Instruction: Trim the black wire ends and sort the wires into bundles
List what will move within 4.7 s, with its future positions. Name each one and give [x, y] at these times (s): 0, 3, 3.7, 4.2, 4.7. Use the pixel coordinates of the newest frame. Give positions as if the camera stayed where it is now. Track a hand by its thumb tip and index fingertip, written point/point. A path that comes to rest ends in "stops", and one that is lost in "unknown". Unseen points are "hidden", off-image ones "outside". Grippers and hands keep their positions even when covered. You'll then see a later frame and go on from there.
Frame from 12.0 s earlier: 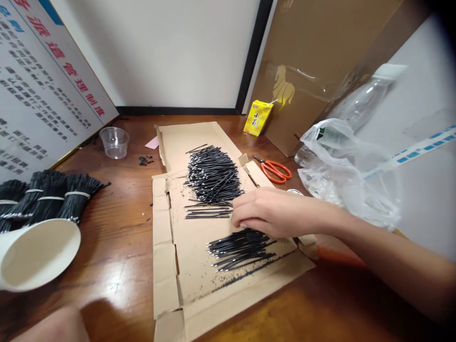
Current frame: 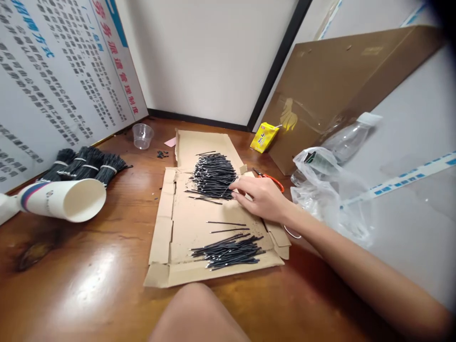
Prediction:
right hand: [234, 192]/[230, 192] [247, 209]/[252, 219] unknown

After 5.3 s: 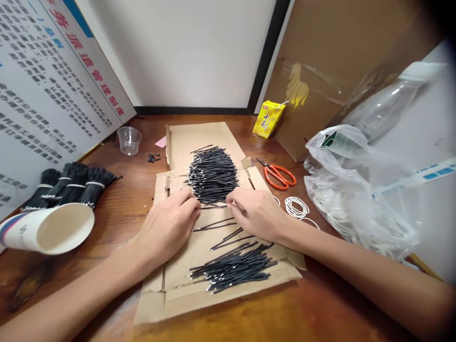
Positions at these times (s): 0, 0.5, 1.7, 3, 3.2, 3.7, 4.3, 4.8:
short black wire: [215, 225] [223, 230] hidden hidden hidden hidden hidden hidden
short black wire: hidden hidden hidden [212, 224] [218, 236] [214, 263] stops
short black wire: hidden hidden hidden hidden [209, 208] [213, 222] hidden hidden
short black wire: hidden hidden hidden hidden hidden hidden [213, 205] [215, 225]
left hand: [197, 208]/[197, 211] [201, 225]/[202, 234] [215, 250]/[221, 258] [203, 224]/[206, 220] [205, 224]/[204, 231] [201, 216]/[198, 221] [196, 213]/[197, 213] [200, 217]/[196, 224]
right hand: [232, 203]/[230, 207] [234, 196]/[226, 197] [229, 216]/[228, 222] [233, 217]/[233, 226] [235, 212]/[234, 218] [230, 201]/[231, 205] [236, 203]/[236, 207] [243, 200]/[245, 205]

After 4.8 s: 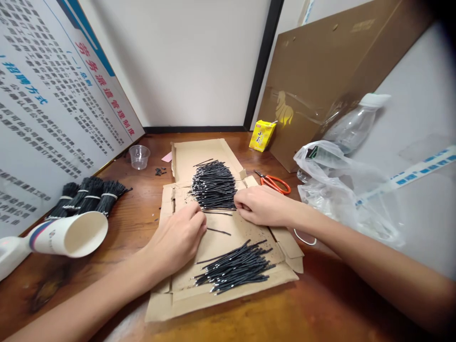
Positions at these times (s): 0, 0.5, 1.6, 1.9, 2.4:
short black wire: [217, 213] [216, 218] [229, 233] hidden hidden
left hand: [204, 223]/[201, 230] [202, 220]/[203, 222] [210, 226]/[215, 226] [214, 241]/[215, 252] [210, 226]/[216, 222]
right hand: [243, 207]/[245, 213] [232, 213]/[235, 219] [233, 205]/[234, 210] [233, 207]/[236, 211] [235, 211]/[236, 216]

